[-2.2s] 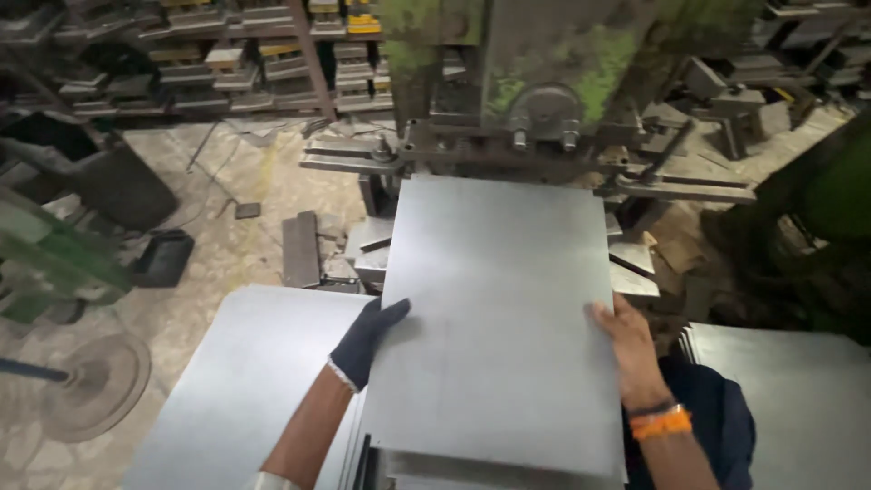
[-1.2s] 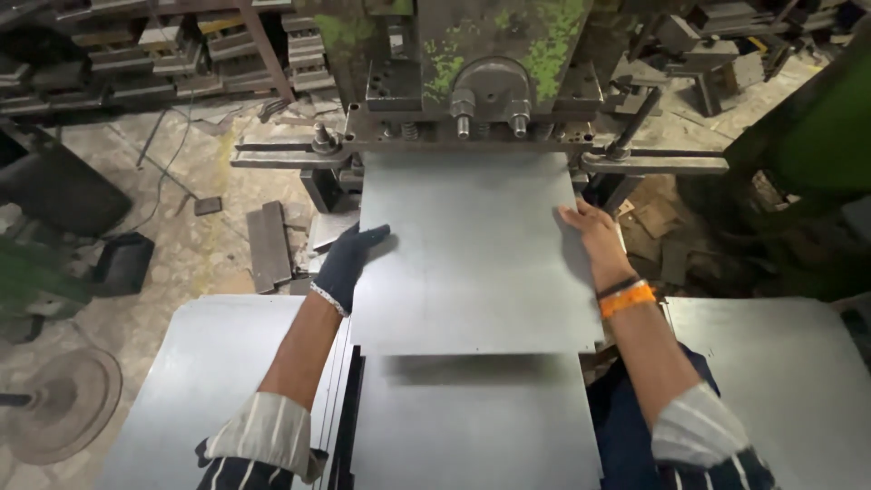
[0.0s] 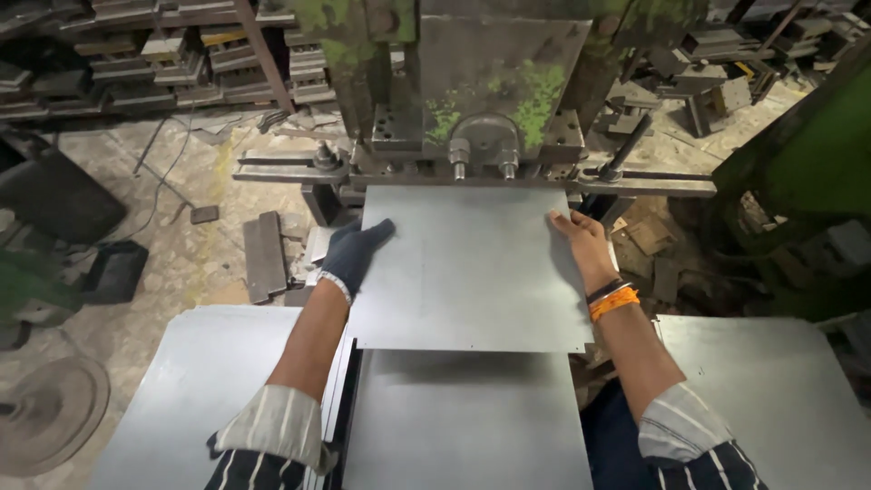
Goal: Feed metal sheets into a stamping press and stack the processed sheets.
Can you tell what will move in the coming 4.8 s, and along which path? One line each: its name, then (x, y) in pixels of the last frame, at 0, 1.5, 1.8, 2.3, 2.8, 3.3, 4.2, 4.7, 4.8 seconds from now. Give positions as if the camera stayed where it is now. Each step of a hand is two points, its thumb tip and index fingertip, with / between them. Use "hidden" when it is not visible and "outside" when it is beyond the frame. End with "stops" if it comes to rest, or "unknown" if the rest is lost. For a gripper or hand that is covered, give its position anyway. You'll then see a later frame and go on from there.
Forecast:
grey metal sheet: (470, 256) (453, 380) (453, 380) (453, 380) (453, 380) (453, 380) (453, 380) hidden hidden
grey metal sheet: (211, 395) (194, 429) (161, 427) (428, 333) (469, 246) (467, 250) (470, 247) (462, 364) (452, 384)
left hand: (401, 224)/(384, 222) (122, 368)/(81, 407) (54, 357)/(47, 388) (295, 345)/(310, 328) (397, 230)/(384, 226) (395, 224)/(381, 223) (406, 211)/(386, 215) (385, 347)/(366, 316) (366, 375)/(365, 342)
right hand: (553, 215)/(555, 216) (276, 393)/(266, 376) (286, 384)/(276, 368) (522, 343)/(517, 317) (547, 227)/(548, 215) (548, 222)/(551, 214) (548, 214)/(551, 205) (558, 345)/(566, 312) (555, 366)/(555, 332)

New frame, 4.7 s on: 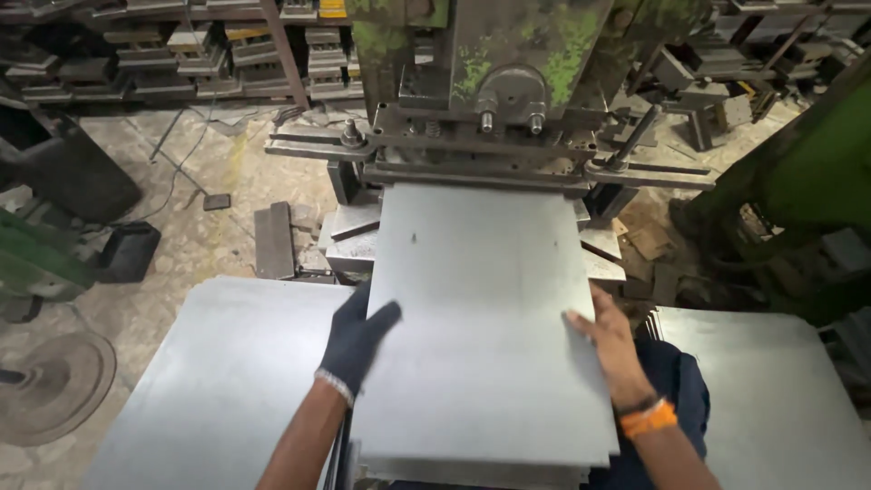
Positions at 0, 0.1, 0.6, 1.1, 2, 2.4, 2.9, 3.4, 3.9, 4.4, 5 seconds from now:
grey metal sheet: (480, 320) (470, 338) (473, 351) (473, 351) (473, 351) (473, 351) (473, 351) (473, 351) (473, 351) hidden hidden
grey metal sheet: (225, 384) (225, 384) (225, 384) (211, 384) (468, 284) (473, 222) (478, 226) (472, 238) (472, 254) (467, 326) (467, 326)
left hand: (405, 308)/(385, 282) (386, 334)/(383, 305) (247, 285)/(210, 268) (162, 309)/(117, 337) (382, 281)/(389, 266) (414, 198)/(397, 196) (415, 194)/(399, 196) (408, 200)/(393, 198) (411, 226)/(394, 216) (353, 284)/(349, 268) (188, 311)/(149, 338)
right hand: (564, 316)/(572, 287) (561, 337)/(561, 307) (383, 301)/(380, 283) (281, 327)/(282, 313) (552, 276)/(552, 253) (557, 194)/(561, 185) (547, 190)/(551, 190) (549, 201)/(552, 202) (552, 232)/(559, 215) (535, 310)/(561, 273) (301, 340)/(292, 325)

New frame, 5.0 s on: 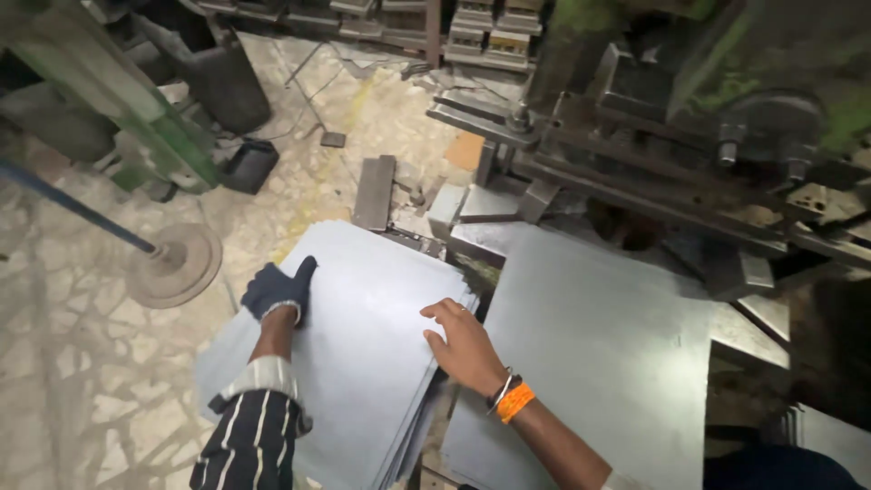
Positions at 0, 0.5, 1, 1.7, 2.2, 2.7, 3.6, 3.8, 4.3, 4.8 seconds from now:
grey metal sheet: (340, 347) (340, 347) (328, 322) (624, 324) (663, 255) (668, 260) (642, 344) (613, 380) (619, 409) (619, 409)
left hand: (316, 262)/(275, 276) (327, 280)/(275, 271) (278, 249)/(247, 271) (542, 308)/(524, 278) (580, 202)/(560, 198) (583, 199)/(557, 193) (571, 301)/(535, 268) (530, 331)/(525, 305) (356, 260)/(307, 254) (286, 244)/(264, 254)
right hand: (428, 336)/(422, 317) (425, 348)/(420, 329) (397, 376)/(405, 337) (730, 345)/(731, 333) (758, 247)/(759, 242) (763, 246)/(764, 243) (745, 364)/(756, 338) (717, 400)/(725, 373) (457, 323)/(447, 307) (422, 327)/(418, 303)

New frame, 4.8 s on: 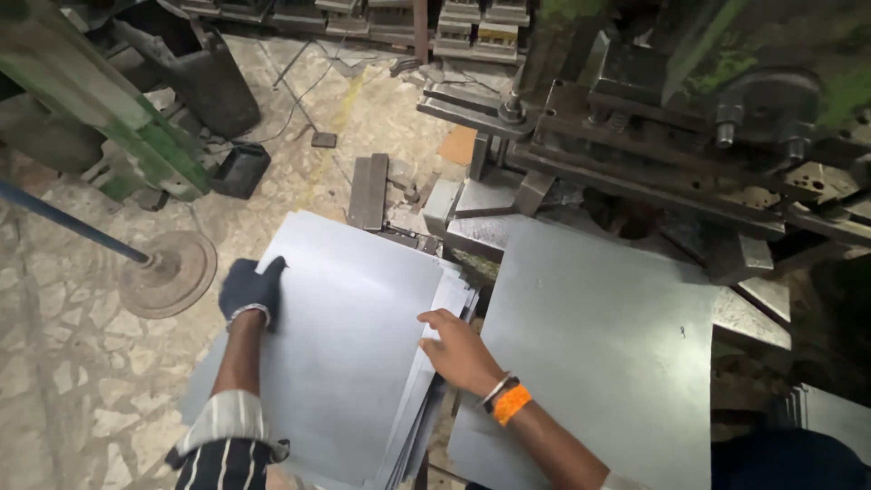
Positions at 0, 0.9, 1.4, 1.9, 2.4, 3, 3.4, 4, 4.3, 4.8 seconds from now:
grey metal sheet: (340, 340) (657, 326) (698, 261) (728, 268) (730, 260) (716, 261) (765, 387) (790, 447) stops
grey metal sheet: hidden (385, 331) (385, 331) (385, 331) (385, 331) (385, 331) (385, 331) (385, 331) (385, 331) (304, 342)
left hand: (282, 260)/(261, 271) (542, 287)/(534, 261) (591, 198)/(573, 192) (597, 197)/(567, 195) (599, 191)/(569, 190) (592, 193)/(552, 189) (596, 288)/(551, 250) (451, 269)/(444, 249) (354, 281)/(299, 275) (259, 278)/(227, 302)
right hand: (426, 344)/(421, 319) (761, 341)/(761, 324) (776, 250)/(779, 239) (775, 245)/(775, 237) (769, 243)/(769, 242) (760, 235)/(758, 230) (760, 353)/(772, 322) (672, 362)/(674, 335) (472, 340)/(463, 327) (440, 335)/(431, 322)

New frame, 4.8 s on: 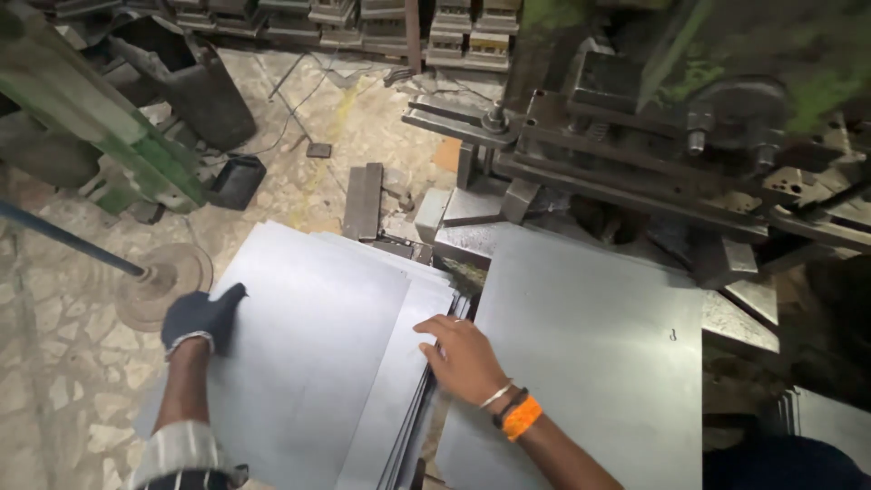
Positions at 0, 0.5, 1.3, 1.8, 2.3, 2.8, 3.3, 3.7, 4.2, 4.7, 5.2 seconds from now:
grey metal sheet: (286, 354) (518, 365) (656, 278) (660, 258) (645, 260) (638, 262) (602, 374) (590, 357) stops
grey metal sheet: hidden (321, 323) (321, 323) (321, 323) (321, 323) (321, 323) (321, 323) (321, 323) (321, 323) (329, 324) (589, 327)
left hand: (243, 288)/(211, 313) (402, 292)/(400, 277) (552, 253)/(536, 234) (572, 217)/(548, 207) (570, 213)/(547, 207) (584, 209)/(550, 199) (524, 348)/(514, 309) (486, 312)/(484, 284) (321, 273)/(268, 271) (252, 238)/(235, 270) (502, 310)/(491, 290)
right hand: (424, 346)/(415, 333) (606, 395)/(644, 370) (764, 300)/(766, 278) (757, 256)/(769, 260) (749, 256)/(751, 250) (749, 253)/(755, 238) (733, 421)/(742, 371) (677, 370)/(706, 337) (428, 316)/(427, 292) (408, 321)/(435, 301) (708, 335)/(725, 310)

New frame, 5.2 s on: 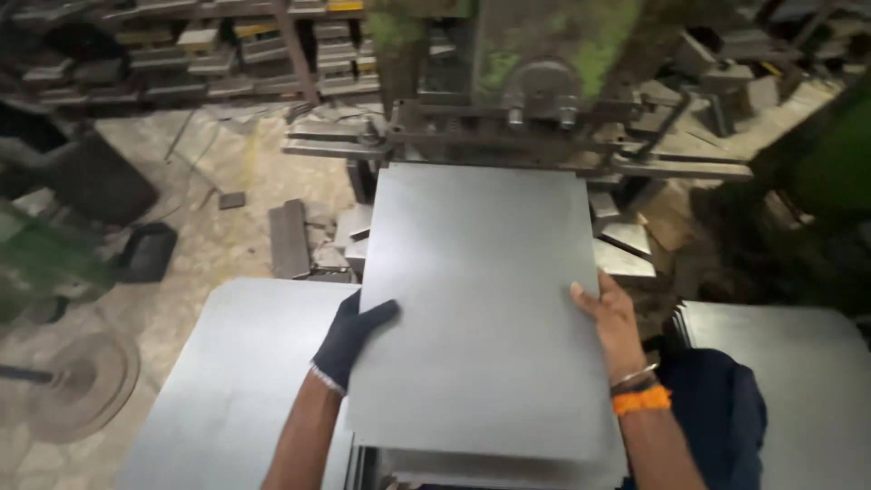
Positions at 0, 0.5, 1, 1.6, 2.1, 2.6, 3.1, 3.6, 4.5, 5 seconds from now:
grey metal sheet: (483, 306) (513, 273) (516, 235) (517, 240) (517, 240) (509, 335) stops
grey metal sheet: (231, 388) (231, 388) (231, 388) (231, 388) (231, 388) (231, 388) (231, 388) (231, 388) (252, 357) (250, 377)
left hand: (397, 312)/(389, 296) (439, 260)/(413, 244) (437, 211)/(437, 205) (452, 207)/(431, 206) (458, 195)/(428, 192) (435, 313)/(410, 285) (290, 290)/(255, 276) (211, 331)/(175, 331) (176, 300)/(160, 328) (194, 299)/(191, 295)
right hand: (557, 286)/(571, 262) (597, 257)/(600, 239) (596, 202)/(596, 197) (603, 208)/(604, 204) (601, 204)/(602, 197) (604, 318)/(608, 294) (424, 316)/(418, 293) (338, 375)/(339, 352) (324, 402)/(340, 355) (335, 398)/(335, 359)

